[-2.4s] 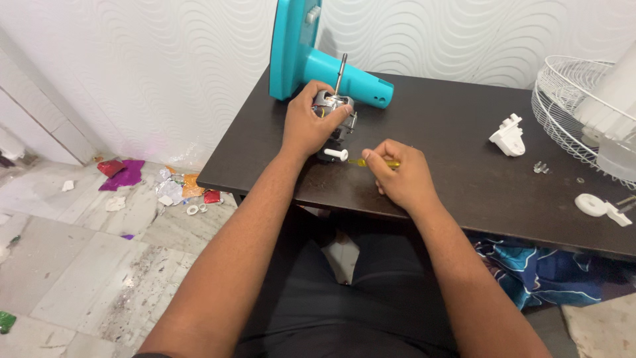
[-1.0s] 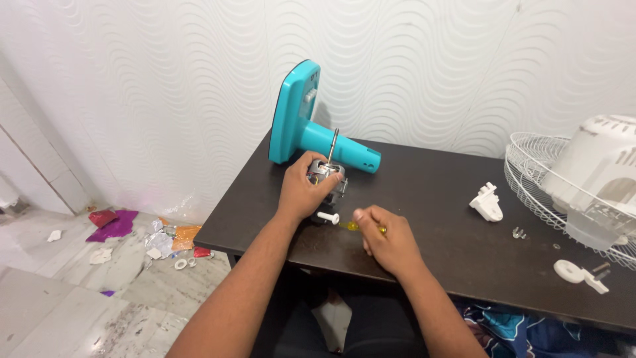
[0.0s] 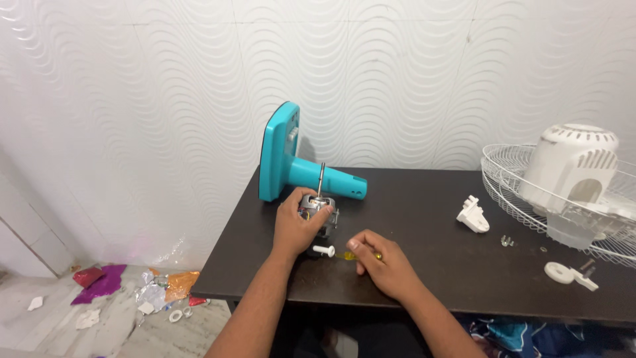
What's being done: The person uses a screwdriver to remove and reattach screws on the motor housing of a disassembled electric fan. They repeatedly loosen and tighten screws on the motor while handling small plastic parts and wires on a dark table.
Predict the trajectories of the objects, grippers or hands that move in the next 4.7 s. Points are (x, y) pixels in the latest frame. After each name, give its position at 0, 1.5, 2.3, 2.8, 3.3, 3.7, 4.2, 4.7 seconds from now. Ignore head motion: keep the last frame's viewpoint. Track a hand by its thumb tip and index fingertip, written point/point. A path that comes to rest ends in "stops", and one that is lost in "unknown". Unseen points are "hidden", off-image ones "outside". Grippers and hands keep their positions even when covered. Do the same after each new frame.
yellow-handled screwdriver: (354, 256) (352, 257) (349, 258) (352, 256) (351, 247) (352, 238) (348, 215) (340, 227)
right hand: (350, 247)/(350, 250) (347, 253)/(348, 255) (348, 258)/(345, 251) (349, 255)/(346, 250) (351, 253)/(353, 245) (352, 236)/(351, 232) (349, 205)/(362, 194) (341, 217)/(353, 206)

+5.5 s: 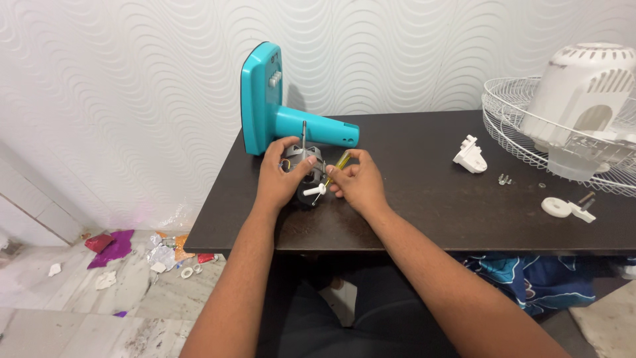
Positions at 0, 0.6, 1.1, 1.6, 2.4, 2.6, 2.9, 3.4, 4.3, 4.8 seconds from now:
grey metal fan motor with black gearbox and white knob: (306, 172) (312, 168) (311, 165) (312, 165) (313, 165) (314, 164) (314, 163) (318, 163) (323, 160) (323, 160)
yellow-handled screwdriver: (333, 175) (337, 172) (331, 169) (327, 167) (328, 168) (328, 168) (329, 170) (349, 168) (340, 181) (337, 184)
left hand: (312, 160)/(296, 141) (296, 182)/(303, 146) (299, 184)/(303, 144) (300, 188)/(307, 147) (300, 182)/(308, 150) (299, 182)/(307, 150) (299, 183)/(307, 149) (308, 185)/(307, 148) (314, 181)/(307, 148) (314, 182)/(307, 149)
right hand: (328, 167)/(346, 155) (338, 157)/(354, 151) (334, 158)/(351, 150) (329, 161)/(343, 143) (335, 156)/(345, 144) (335, 154)/(345, 149) (336, 153)/(348, 152) (335, 177)/(338, 176) (318, 192)/(329, 194) (322, 193)/(326, 192)

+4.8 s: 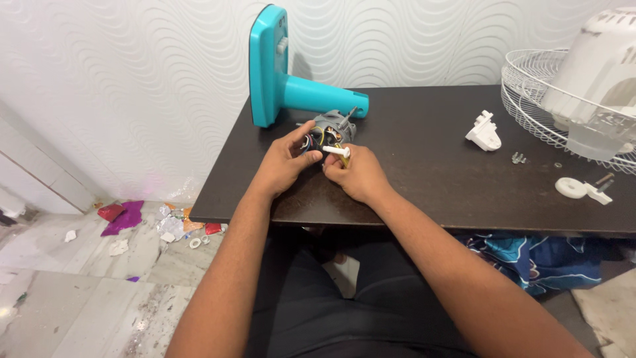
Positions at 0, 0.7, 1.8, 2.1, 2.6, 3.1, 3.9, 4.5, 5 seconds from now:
yellow-handled screwdriver: (344, 159) (343, 159) (358, 134) (357, 146) hidden hidden (346, 145) stops
left hand: (320, 156)/(314, 121) (324, 151)/(319, 118) (320, 156)/(310, 125) (319, 156)/(310, 127) (319, 156)/(310, 125) (320, 157)/(309, 126) (314, 154)/(296, 137) (303, 161)/(291, 149) (312, 173)/(300, 158)
right hand: (327, 168)/(331, 167) (325, 166)/(336, 162) (345, 151)/(368, 128) (356, 157)/(371, 128) (351, 160)/(354, 145) (331, 167)/(342, 156) (333, 171)/(339, 163) (328, 167)/(335, 158) (326, 167)/(334, 153)

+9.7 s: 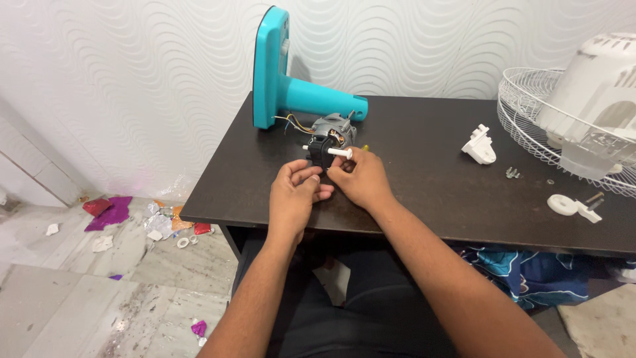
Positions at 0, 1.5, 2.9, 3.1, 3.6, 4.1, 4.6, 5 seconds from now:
small silver screw: (329, 170) hidden (501, 198) (506, 200) (506, 200) (506, 200) (503, 194) (507, 193)
left hand: (313, 175)/(308, 161) (314, 176)/(309, 162) (357, 169)/(355, 140) (355, 169)/(353, 141) (347, 168)/(346, 143) (339, 161)/(339, 146) stops
right hand: (333, 168)/(338, 168) (350, 158)/(351, 155) (498, 202)/(521, 187) (503, 229)/(519, 209) (470, 251)/(486, 226) (465, 230)/(484, 210) (466, 219)/(483, 202) (477, 221)/(483, 200)

